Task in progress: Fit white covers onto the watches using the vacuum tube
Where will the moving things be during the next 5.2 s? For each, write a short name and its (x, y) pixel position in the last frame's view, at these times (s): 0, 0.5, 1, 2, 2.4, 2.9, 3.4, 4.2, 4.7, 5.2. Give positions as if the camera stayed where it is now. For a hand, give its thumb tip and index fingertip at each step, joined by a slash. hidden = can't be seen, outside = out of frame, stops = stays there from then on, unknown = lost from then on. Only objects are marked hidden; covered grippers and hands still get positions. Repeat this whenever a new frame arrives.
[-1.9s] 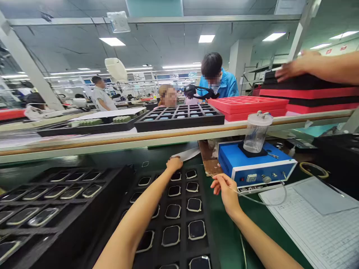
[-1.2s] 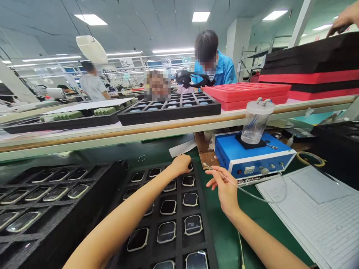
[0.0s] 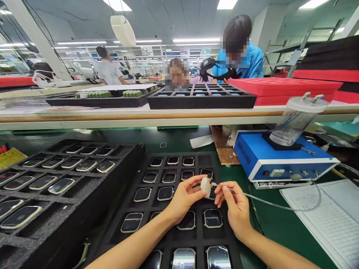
clear vacuum tube: (283, 208) (283, 208) (275, 201) (277, 202) stops
white-backed smartwatch case: (206, 187) (207, 187) (208, 188) (212, 189) (217, 196) stops
left hand: (209, 193)/(208, 177) (209, 198)/(209, 181) (212, 203)/(212, 185) stops
right hand: (225, 187)/(220, 188) (224, 189)/(219, 189) (223, 190)/(220, 194) (218, 190)/(217, 194) stops

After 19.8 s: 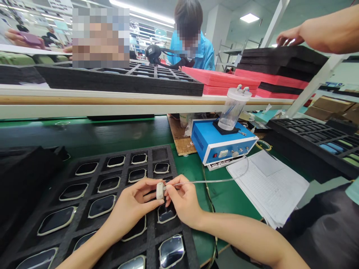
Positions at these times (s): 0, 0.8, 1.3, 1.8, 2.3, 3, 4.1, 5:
clear vacuum tube: (219, 181) (219, 181) (225, 185) (225, 184) (224, 182) (230, 187) (231, 190) (223, 185)
white-backed smartwatch case: (160, 191) (160, 191) (160, 192) (159, 193) (161, 191) (158, 154) hidden (161, 157)
white-backed smartwatch case: (162, 168) (162, 168) (162, 168) (162, 168) (162, 168) (162, 168) (165, 169) (153, 192)
left hand: (163, 200)/(162, 184) (164, 200)/(162, 184) (163, 208)/(162, 188) (164, 208)/(162, 187) (164, 204)/(162, 186) (165, 149)/(165, 146) (168, 164)/(169, 159) (156, 200)/(152, 187)
right hand: (167, 186)/(168, 189) (167, 186)/(168, 188) (166, 190)/(167, 194) (166, 189)/(167, 194) (167, 187)/(167, 191) (169, 193)/(166, 197) (166, 198)/(166, 200) (169, 188)/(169, 192)

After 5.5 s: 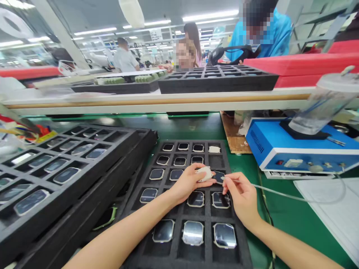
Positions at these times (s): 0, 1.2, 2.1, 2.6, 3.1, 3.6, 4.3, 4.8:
clear vacuum tube: (300, 200) hidden (289, 195) (290, 193) (287, 191) (285, 191) (288, 192) (288, 191)
white-backed smartwatch case: (205, 174) (210, 174) (216, 178) stops
left hand: (209, 172)/(208, 168) (210, 175)/(215, 161) (218, 183)/(218, 171) stops
right hand: (227, 178)/(225, 182) (178, 167)/(175, 161) (226, 181)/(225, 182) (225, 178)/(225, 182) (224, 178)/(223, 182) stops

